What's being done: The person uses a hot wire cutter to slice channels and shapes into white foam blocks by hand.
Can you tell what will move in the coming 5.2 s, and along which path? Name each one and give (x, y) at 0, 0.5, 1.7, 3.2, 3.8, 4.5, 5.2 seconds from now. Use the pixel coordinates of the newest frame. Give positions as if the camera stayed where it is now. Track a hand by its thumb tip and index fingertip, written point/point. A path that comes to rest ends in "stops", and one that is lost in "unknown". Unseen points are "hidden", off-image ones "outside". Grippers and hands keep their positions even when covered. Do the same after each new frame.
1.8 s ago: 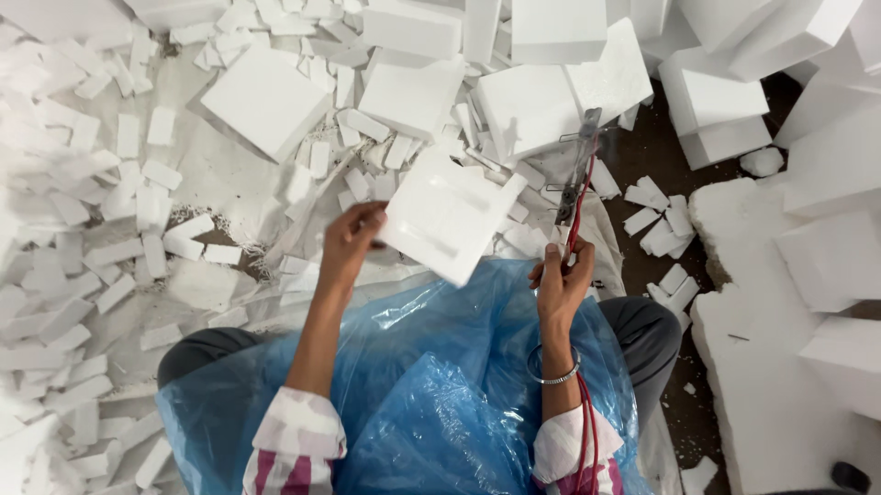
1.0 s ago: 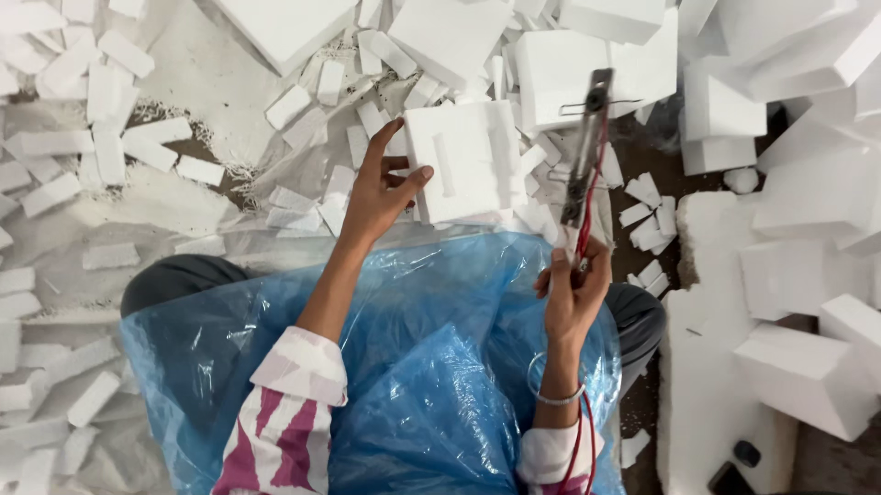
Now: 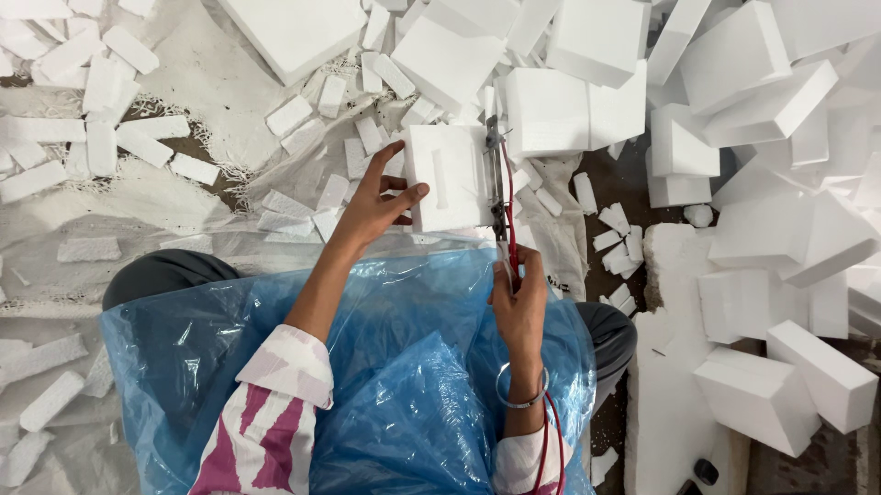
hot wire cutter with red cable: (497, 199) (471, 198) (588, 160) (614, 194) (606, 188) (613, 203) (557, 206)
square white foam block: (293, 30) (293, 30) (293, 30) outside outside (496, 186) (485, 181)
left hand: (427, 187)/(398, 144) (426, 187)/(399, 144) (421, 185)/(385, 145) (339, 4)/(307, 34) outside/(341, 2) (443, 189)/(419, 152) (442, 192)/(424, 162)
right hand: (498, 262)/(505, 256) (470, 264)/(480, 261) (549, 259)/(558, 261) (580, 238)/(581, 249) (576, 235)/(577, 242) (575, 248)/(579, 258) (538, 278)/(545, 268)

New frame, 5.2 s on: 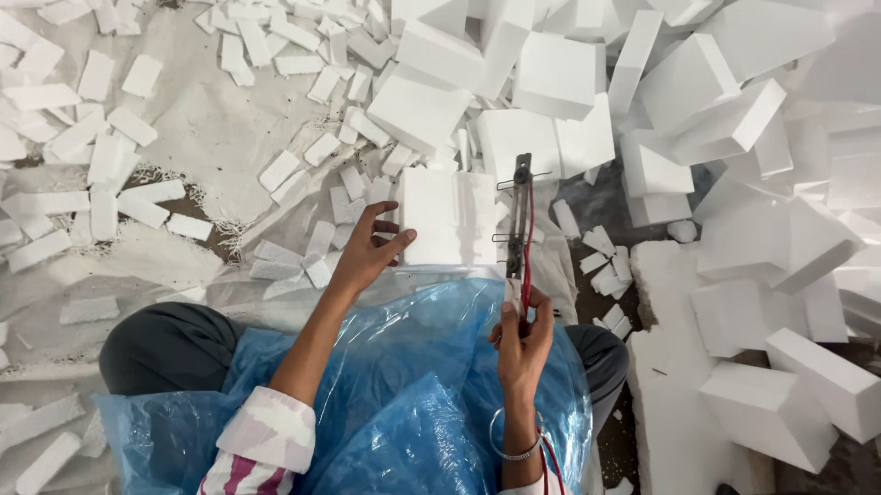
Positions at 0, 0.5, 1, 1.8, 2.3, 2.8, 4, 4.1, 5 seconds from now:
hot wire cutter with red cable: (519, 234) (494, 231) (480, 235) (445, 233) (432, 233) (573, 206) (551, 218) (544, 213) (534, 202)
square white foam block: (449, 219) (441, 218) (440, 216) (440, 211) (439, 211) (435, 215) (437, 204) (447, 203) (436, 198)
left hand: (412, 233)/(395, 206) (412, 233)/(394, 209) (413, 231)/(394, 209) (414, 229)/(394, 208) (414, 229)/(393, 208) (403, 225)/(390, 204) (391, 211)/(365, 184) (404, 201)/(390, 184) (378, 216)/(340, 187)
right hand: (510, 303)/(517, 293) (487, 300)/(496, 294) (474, 298)/(482, 291) (442, 298)/(455, 283) (435, 301)/(441, 296) (536, 293)/(543, 293) (529, 271)/(535, 279) (526, 270)/(530, 276) (525, 262)/(525, 268)

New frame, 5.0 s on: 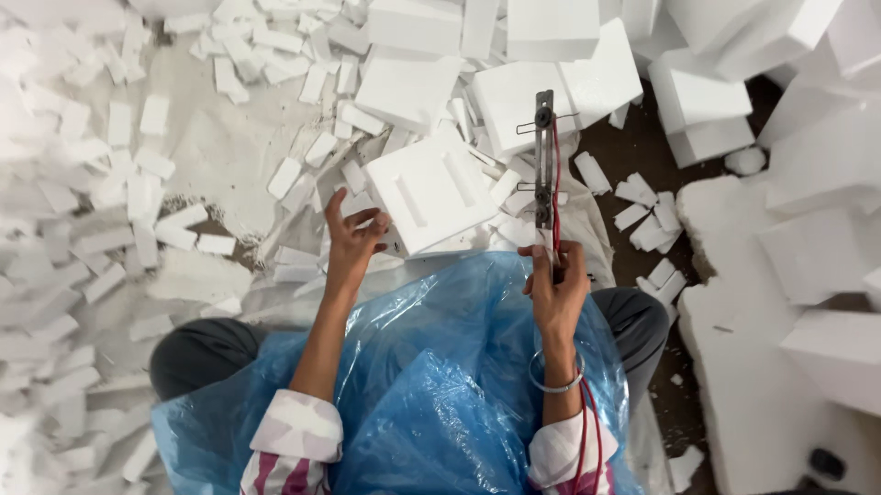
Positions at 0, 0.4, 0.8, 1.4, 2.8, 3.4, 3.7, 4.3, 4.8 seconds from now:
hot wire cutter with red cable: (545, 179) (495, 200) (470, 207) (453, 213) (579, 196) (585, 203) (576, 192) (588, 190) (590, 191)
square white foam block: (429, 191) (436, 198) (431, 198) (437, 197) (394, 216) hidden hidden hidden hidden
square white foam block: (407, 89) (407, 89) (407, 89) (407, 89) (407, 89) (407, 89) (407, 89) (407, 89) (419, 62)
small white foam offcut strip: hidden hidden hidden hidden hidden hidden (499, 148) (258, 120) (258, 120)
left hand: (383, 214)/(346, 188) (402, 221)/(378, 186) (403, 220)/(378, 186) (404, 219)/(382, 187) (334, 242)/(315, 196) (355, 175)/(349, 149) (523, 156)/(524, 127) (405, 67)/(363, 42) (387, 73)/(363, 87)
right hand: (539, 246)/(542, 253) (505, 271)/(516, 266) (487, 267)/(501, 263) (464, 274)/(476, 274) (554, 261)/(560, 267) (573, 245)/(562, 256) (571, 249)/(561, 262) (577, 245)/(570, 256) (570, 240)/(565, 252)

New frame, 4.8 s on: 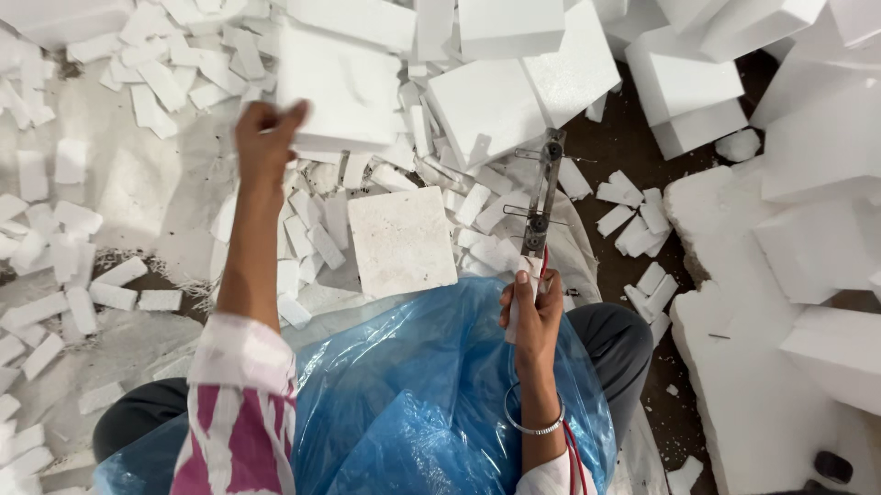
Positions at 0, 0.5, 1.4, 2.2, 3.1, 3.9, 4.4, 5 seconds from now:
hot wire cutter with red cable: (540, 213) (521, 230) (491, 244) (490, 250) (430, 253) (418, 256) (410, 261) (364, 273)
square white foam block: (337, 91) (240, 198) (379, 236) stops
left hand: (303, 109)/(281, 127) (202, 249)/(214, 254) (334, 270)/(328, 268) (334, 268)/(328, 269) (344, 271)/(328, 248) (346, 271)/(325, 234) (340, 269)/(334, 236) (338, 270)/(332, 237)
right hand: (522, 271)/(521, 282) (502, 278)/(505, 286) (474, 291)/(477, 289) (474, 288)/(477, 282) (435, 330)/(449, 319) (426, 328)/(440, 315) (416, 329)/(428, 321) (375, 342)/(383, 330)

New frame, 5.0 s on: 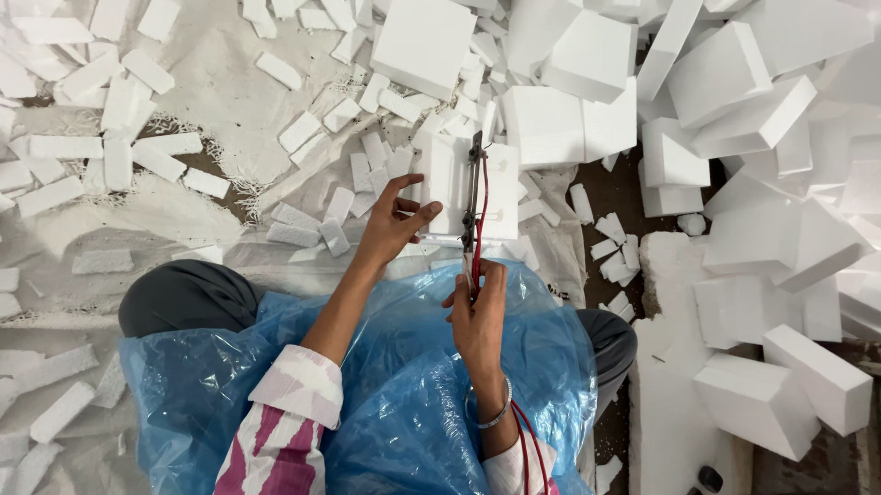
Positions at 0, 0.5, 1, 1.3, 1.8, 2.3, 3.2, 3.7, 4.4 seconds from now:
hot wire cutter with red cable: (471, 213) (459, 213) (611, 206) (600, 236) (584, 217) (526, 206) (493, 209) (469, 208) (459, 203)
left hand: (439, 205)/(421, 179) (438, 204)/(419, 179) (428, 204)/(415, 178) (409, 187)/(390, 162) (419, 192)/(393, 169) (425, 190)/(405, 164) (431, 200)/(406, 168) stops
right hand: (461, 275)/(469, 267) (453, 273)/(460, 268) (561, 271)/(569, 265) (570, 273)/(571, 277) (553, 267)/(555, 268) (523, 276)/(527, 270) (490, 269)/(498, 266) (467, 271)/(476, 269) (461, 274)/(468, 269)

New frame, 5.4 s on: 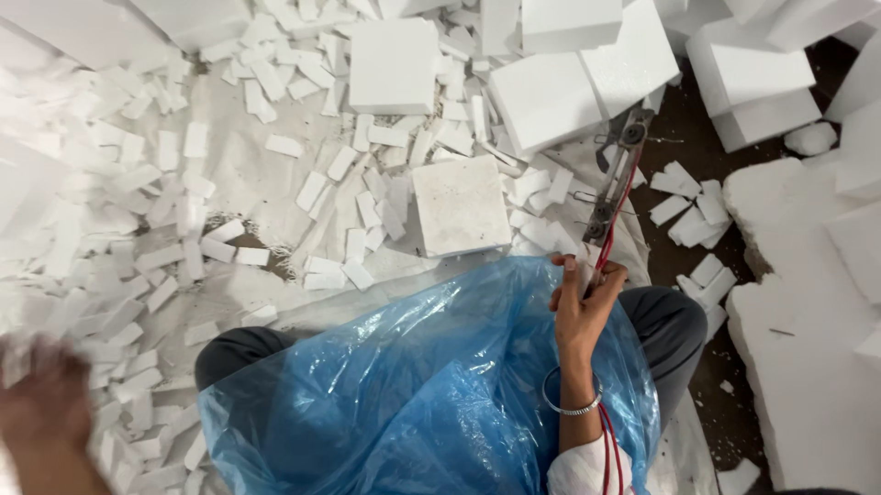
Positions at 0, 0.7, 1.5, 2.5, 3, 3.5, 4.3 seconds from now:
hot wire cutter with red cable: (613, 193) (598, 197) (566, 200) (472, 211) (467, 217) (458, 216) (422, 224)
square white foam block: (392, 65) (382, 64) (422, 182) (455, 199) (454, 199) (458, 197) (462, 196)
left hand: outside (402, 103)/(330, 66) (391, 229)/(381, 241) (402, 235)/(374, 198) (404, 235)/(382, 201) (402, 234)/(386, 204) (405, 235)/(389, 205)
right hand: (572, 261)/(590, 272) (558, 249)/(575, 260) (543, 259)/(551, 266) (480, 287)/(490, 278) (474, 282)/(487, 274) (463, 283)/(478, 275) (436, 291)/(449, 280)

